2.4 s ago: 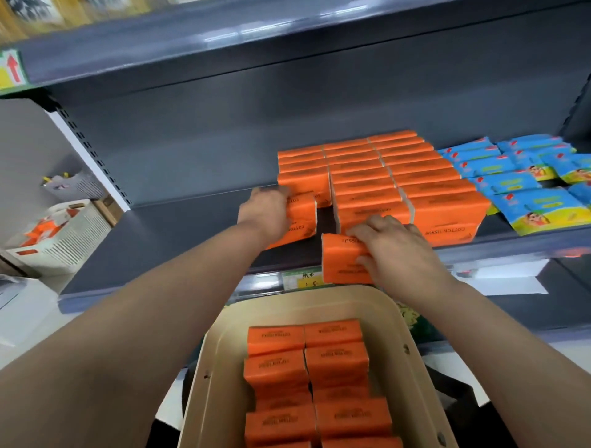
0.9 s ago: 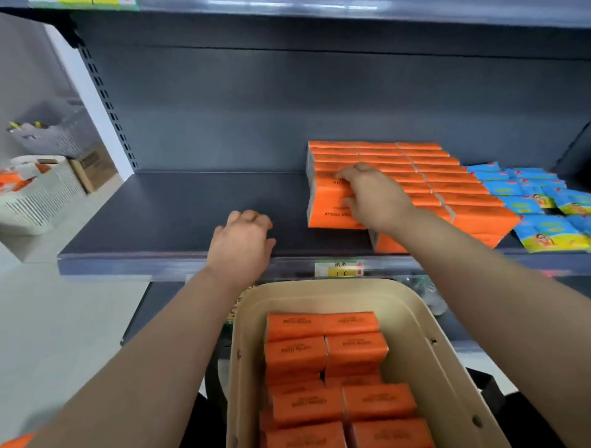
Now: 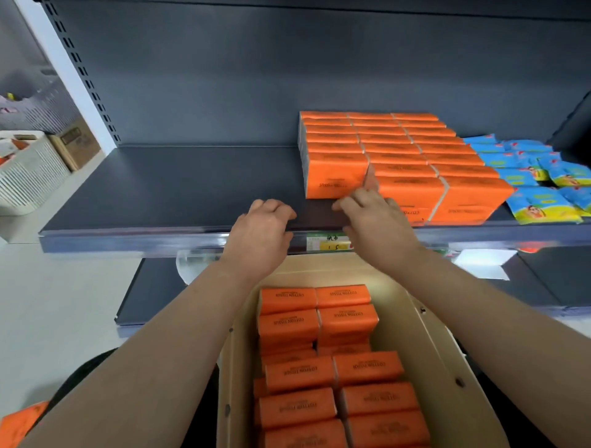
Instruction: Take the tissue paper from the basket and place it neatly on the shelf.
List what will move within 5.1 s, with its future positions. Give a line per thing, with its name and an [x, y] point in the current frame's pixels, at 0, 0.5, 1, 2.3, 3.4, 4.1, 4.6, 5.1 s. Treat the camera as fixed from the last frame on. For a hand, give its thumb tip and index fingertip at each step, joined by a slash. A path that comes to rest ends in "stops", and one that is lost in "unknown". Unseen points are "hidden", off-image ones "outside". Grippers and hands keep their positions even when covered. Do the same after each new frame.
orange tissue pack: [288, 327] [288, 327] [304, 326] [335, 191] [337, 177] stops
orange tissue pack: [348, 321] [348, 321] [350, 320] [373, 272] [365, 272] [334, 194] [335, 201] [340, 204]
left hand: [288, 228]/[292, 209] [310, 304]/[316, 286] [291, 322]/[299, 307] [324, 187]/[319, 166] [289, 243]/[286, 219] [290, 253]/[289, 236] [293, 250]/[293, 230] [292, 263]/[295, 244]
right hand: [352, 229]/[338, 208] [355, 331]/[344, 304] [368, 313]/[357, 296] [390, 269]/[377, 240] [381, 267]/[368, 239] [345, 186]/[337, 161] [352, 190]/[338, 168] [364, 283]/[346, 269]

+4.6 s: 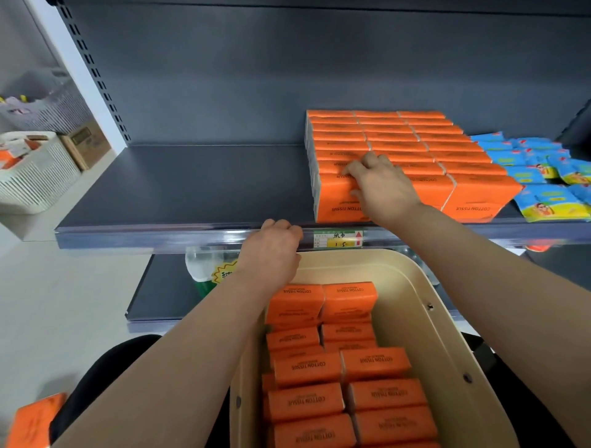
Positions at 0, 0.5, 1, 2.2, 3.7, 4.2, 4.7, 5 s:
orange tissue pack: [295, 304] [295, 304] [295, 304] [311, 322] [268, 163] [277, 132] [286, 127] [282, 114]
orange tissue pack: [349, 300] [349, 300] [349, 300] [358, 319] [354, 112] [345, 108] [344, 106] [281, 88]
left hand: [300, 247]/[301, 227] [299, 259]/[303, 241] [309, 286]/[313, 266] [291, 316]/[299, 303] [254, 155]/[254, 141] [262, 118]/[270, 110] [263, 120]/[272, 99] [228, 109]/[234, 86]
right hand: [359, 188]/[345, 166] [371, 280]/[353, 266] [361, 298]/[343, 280] [371, 307]/[356, 291] [381, 105]/[359, 81] [362, 102]/[347, 75] [358, 101]/[341, 75] [293, 84]/[278, 63]

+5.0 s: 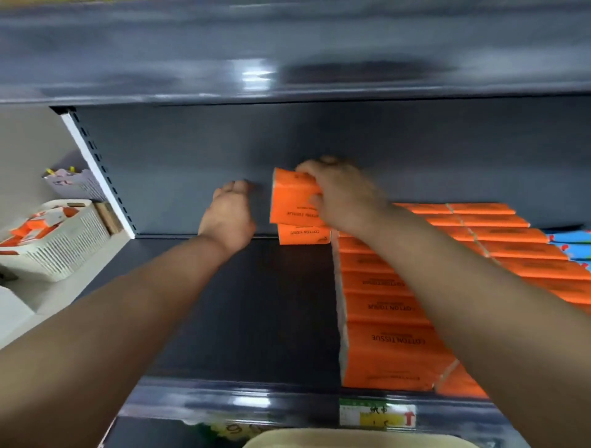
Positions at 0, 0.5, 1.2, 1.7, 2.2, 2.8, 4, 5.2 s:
orange tissue pack: [299, 198] [291, 245] [308, 234] [304, 223] stops
orange tissue pack: outside outside outside outside outside outside outside [308, 254]
orange tissue pack: outside outside outside outside outside outside outside [409, 264]
left hand: [237, 213]/[246, 185] [277, 255]/[267, 233] [287, 237]/[277, 218] [283, 277]/[273, 244] outside outside outside [281, 249]/[294, 228]
right hand: [315, 192]/[296, 167] [294, 242]/[287, 210] [368, 240]/[357, 230] [389, 297]/[366, 275] outside outside outside [439, 262]/[416, 222]

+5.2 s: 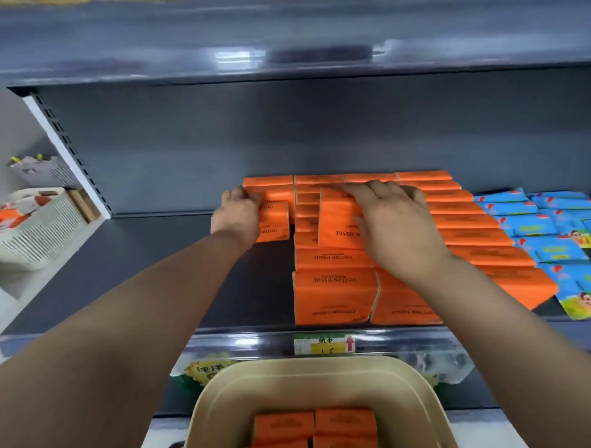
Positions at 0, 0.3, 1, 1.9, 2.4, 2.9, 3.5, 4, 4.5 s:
orange tissue pack: [269, 221] [274, 217] hidden [266, 200] stops
orange tissue pack: [344, 219] [342, 219] [245, 224] [270, 228] [264, 221] stops
left hand: [243, 217]/[256, 199] [245, 219]/[251, 195] [184, 229]/[188, 192] [249, 231]/[240, 204] [239, 242]/[214, 200] [260, 429]/[270, 399] outside outside outside
right hand: [368, 217]/[349, 184] [370, 223]/[351, 188] [258, 214]/[240, 193] [304, 226]/[311, 211] [307, 231]/[311, 217] [339, 436]/[329, 402] outside outside outside

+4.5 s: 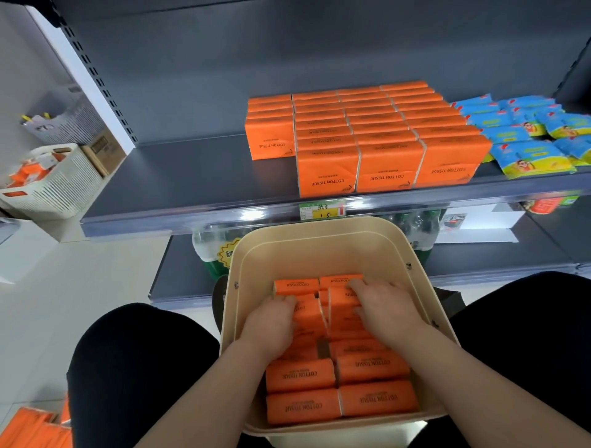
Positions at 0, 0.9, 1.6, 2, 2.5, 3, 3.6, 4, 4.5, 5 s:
orange tissue pack: [303, 321] [266, 171] [274, 148] [268, 132] stops
orange tissue pack: [347, 309] [337, 213] [332, 221] [332, 231] [259, 163] [270, 156] [269, 148] stops
orange tissue pack: [300, 375] [300, 375] [300, 375] [300, 375] [300, 375] [300, 375] [300, 375] [300, 375] [299, 376] [302, 362]
orange tissue pack: [371, 364] [371, 364] [371, 364] [371, 364] [371, 364] [371, 364] [371, 364] [371, 364] [355, 348] [355, 335]
left hand: [297, 318]/[298, 300] [253, 166]/[252, 148] [253, 146]/[253, 124] [236, 207]/[238, 191] [225, 205]/[224, 187] [219, 194]/[215, 173] [255, 209]/[257, 190] [307, 316]/[310, 302] [319, 360]/[312, 338] [309, 365]/[307, 336]
right hand: [354, 299]/[345, 280] [338, 213]/[330, 191] [334, 218]/[325, 198] [335, 230]/[324, 207] [255, 153]/[252, 128] [271, 145]/[261, 125] [329, 242]/[312, 223] [349, 353]/[337, 328] [362, 354]/[353, 330] [362, 315]/[349, 302]

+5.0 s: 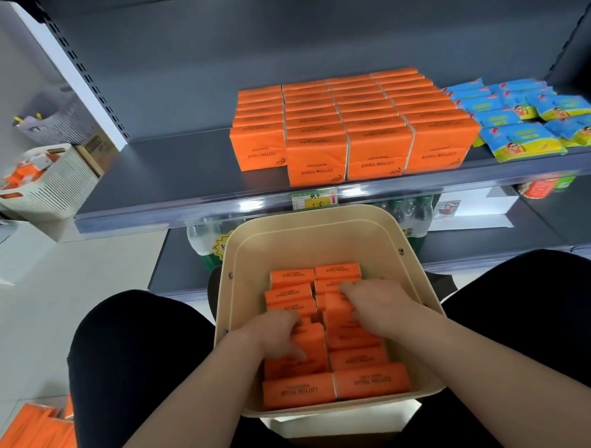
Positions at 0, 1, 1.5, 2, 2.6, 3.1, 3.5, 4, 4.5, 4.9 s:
beige plastic basket: [325, 314] [325, 314] [325, 314] [325, 314] [325, 314] [325, 314] [325, 314] [329, 316] [273, 325] [242, 329]
orange tissue pack: [297, 349] [249, 160] [269, 153] [252, 142] stops
orange tissue pack: [349, 321] [329, 226] [324, 230] [322, 237] [240, 157] [251, 167] [256, 167] stops
left hand: [304, 351]/[302, 323] [235, 160]/[235, 143] [252, 157]/[252, 130] [223, 200]/[224, 181] [209, 206]/[211, 192] [204, 200]/[206, 181] [217, 206]/[220, 195] [245, 283]/[236, 243] [174, 302]/[183, 263] [144, 303]/[154, 265]
right hand: [355, 301]/[343, 289] [331, 220]/[320, 199] [328, 225]/[317, 206] [326, 235]/[313, 214] [244, 155]/[234, 131] [258, 152]/[243, 134] [285, 189]/[274, 171] [377, 271]/[368, 266] [319, 283]/[310, 281] [291, 291]/[283, 289]

